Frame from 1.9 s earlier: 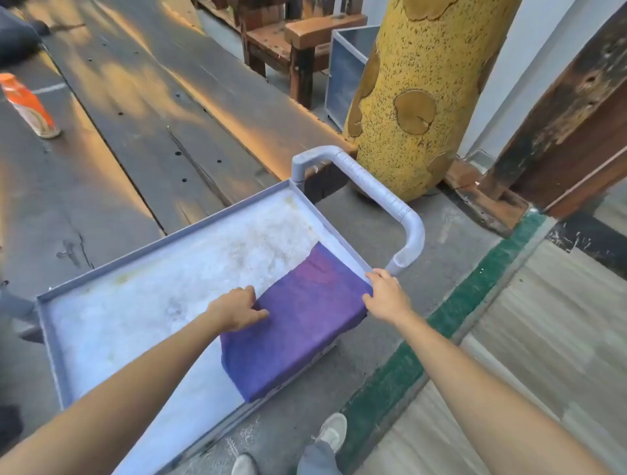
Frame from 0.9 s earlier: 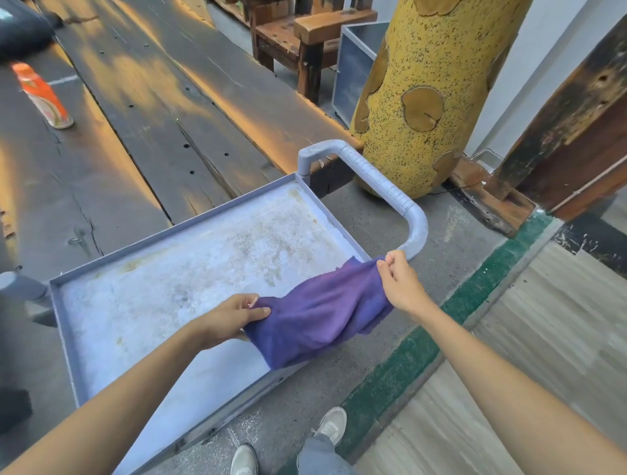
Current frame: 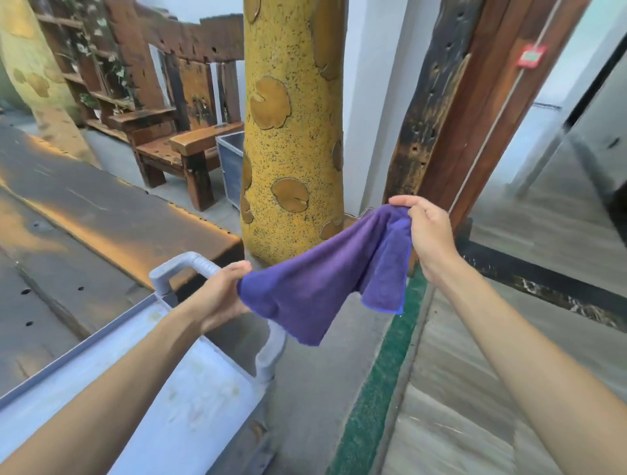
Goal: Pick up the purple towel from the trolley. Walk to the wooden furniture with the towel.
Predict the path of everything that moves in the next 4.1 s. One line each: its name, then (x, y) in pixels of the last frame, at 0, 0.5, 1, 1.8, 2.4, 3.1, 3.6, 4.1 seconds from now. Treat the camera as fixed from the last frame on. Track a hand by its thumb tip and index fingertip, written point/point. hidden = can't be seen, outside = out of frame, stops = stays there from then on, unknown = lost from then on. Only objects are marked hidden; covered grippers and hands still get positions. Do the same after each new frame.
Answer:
purple towel: (331, 275) (365, 226) (334, 187) (261, 141) (214, 144) (159, 135) (123, 123) (110, 113)
left hand: (258, 272)/(254, 274) (310, 241)/(319, 234) (288, 173)/(287, 174) (212, 143)/(214, 151) (180, 130)/(187, 140) (155, 121)/(152, 127) (115, 120)/(118, 116) (99, 100)/(103, 98)
right hand: (415, 216)/(391, 205) (416, 183)/(401, 169) (378, 169)/(375, 166) (287, 125)/(292, 134) (219, 125)/(226, 127) (144, 121)/(149, 124) (130, 123)/(124, 124) (125, 118)/(121, 117)

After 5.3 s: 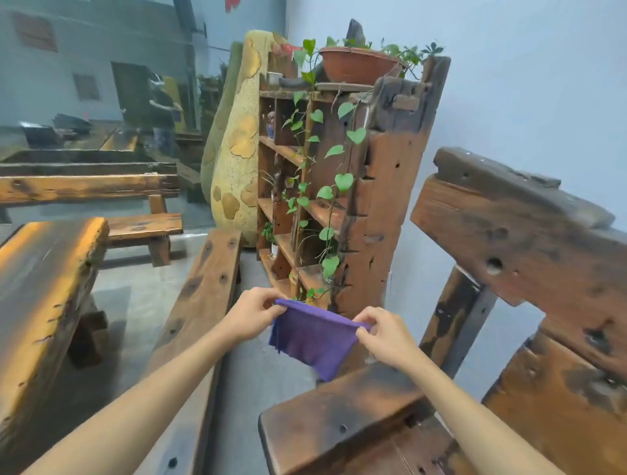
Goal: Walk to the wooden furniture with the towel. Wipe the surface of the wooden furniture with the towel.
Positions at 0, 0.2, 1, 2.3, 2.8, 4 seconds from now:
purple towel: (313, 337) (327, 284) (420, 113) (470, 166) (462, 174) (510, 179)
left hand: (280, 310)/(288, 312) (306, 249)/(311, 253) (424, 71)/(427, 72) (456, 179)/(478, 161) (466, 126)/(478, 152) (461, 145)/(466, 157)
right hand: (364, 333)/(355, 332) (375, 276)/(366, 274) (453, 115)/(455, 110) (455, 164)/(487, 153) (458, 157)/(476, 145) (511, 160)/(515, 174)

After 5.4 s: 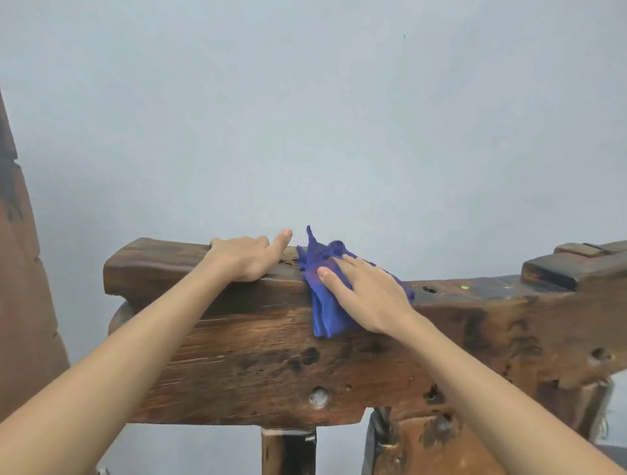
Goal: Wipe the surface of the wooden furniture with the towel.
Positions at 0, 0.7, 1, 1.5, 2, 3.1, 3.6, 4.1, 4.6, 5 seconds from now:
purple towel: (335, 290) (423, 307) (413, 314) (482, 301) (490, 300) (462, 309) (414, 306) (510, 304) (503, 297) (487, 293)
left hand: (289, 231)/(268, 251) (373, 261)/(342, 272) (387, 252)/(367, 279) (403, 261)/(372, 279) (407, 259)/(372, 282) (400, 252)/(357, 285) (404, 254)/(370, 290) (395, 272)/(365, 283) (462, 273)/(431, 283) (445, 265)/(417, 269)
right hand: (326, 269)/(327, 267) (419, 287)/(411, 294) (409, 296)/(395, 295) (474, 271)/(468, 286) (481, 275)/(476, 283) (464, 297)/(433, 283) (397, 284)/(381, 290) (493, 280)/(475, 279) (490, 288)/(474, 280) (468, 279)/(448, 279)

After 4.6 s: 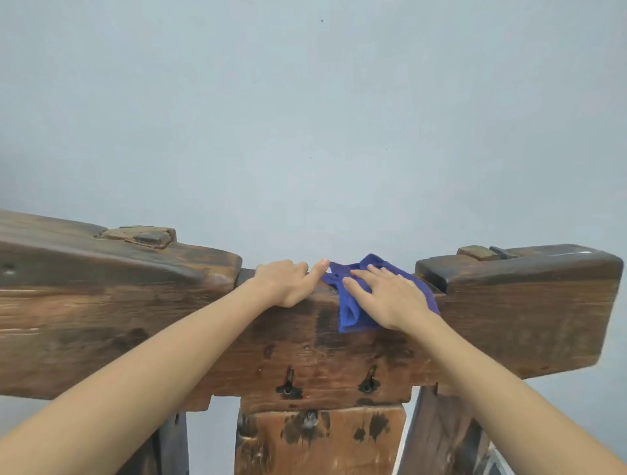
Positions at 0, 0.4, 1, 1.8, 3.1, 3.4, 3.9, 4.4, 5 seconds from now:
purple towel: (370, 292) (361, 288) (405, 276) (489, 206) (504, 267) (507, 256) (558, 250) (600, 265) (582, 260)
left hand: (322, 264)/(307, 274) (316, 256)/(303, 259) (329, 254)/(304, 279) (325, 266)/(310, 286) (441, 253)/(417, 289) (481, 262)/(458, 255) (508, 251)/(465, 264) (509, 254)/(462, 265) (486, 251)/(456, 261)
right hand: (350, 281)/(352, 274) (331, 271)/(332, 271) (435, 268)/(399, 261) (501, 184)/(480, 204) (505, 252)/(487, 242) (497, 243)/(492, 252) (558, 238)/(549, 250) (568, 245)/(563, 259) (555, 240)/(546, 253)

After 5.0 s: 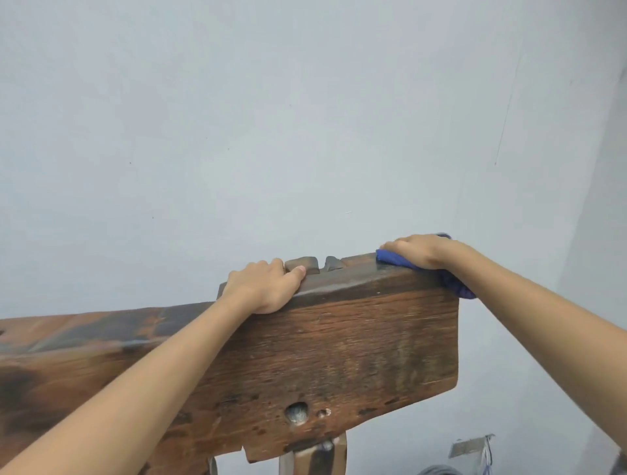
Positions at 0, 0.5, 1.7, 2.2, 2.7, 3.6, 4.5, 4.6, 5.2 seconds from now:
purple towel: (421, 264) (385, 282) (315, 311) (242, 300) (42, 380) (22, 350) outside outside outside
left hand: (299, 264)/(280, 278) (296, 265)/(279, 283) (288, 267)/(277, 284) (183, 302)/(195, 311) outside outside outside outside outside
right hand: (388, 244)/(391, 258) (377, 246)/(368, 267) (305, 271)/(320, 266) (196, 292)/(227, 277) outside/(24, 333) (1, 328)/(19, 338) outside outside outside

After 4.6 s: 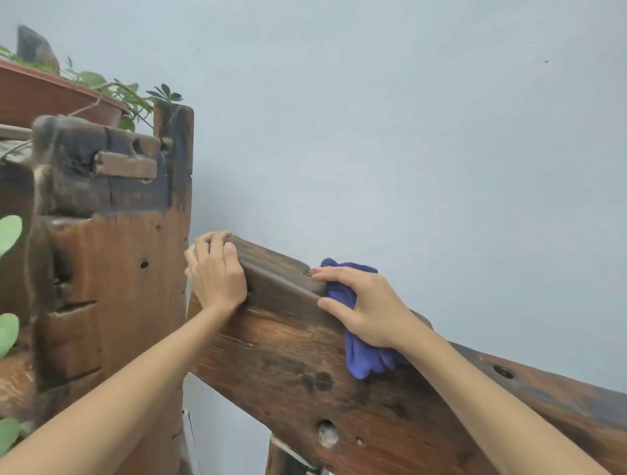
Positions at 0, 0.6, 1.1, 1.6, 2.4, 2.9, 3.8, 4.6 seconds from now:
purple towel: (361, 323) (259, 279) (254, 265) (354, 325) outside outside outside outside
left hand: (227, 247)/(230, 238) (200, 248)/(198, 237) (201, 251)/(205, 245) (222, 247)/(194, 245) (622, 406)/(594, 383) outside/(598, 393) outside/(594, 403) outside
right hand: (322, 303)/(314, 279) (240, 246)/(245, 261) (225, 238)/(237, 255) (344, 287)/(338, 289) outside outside outside outside

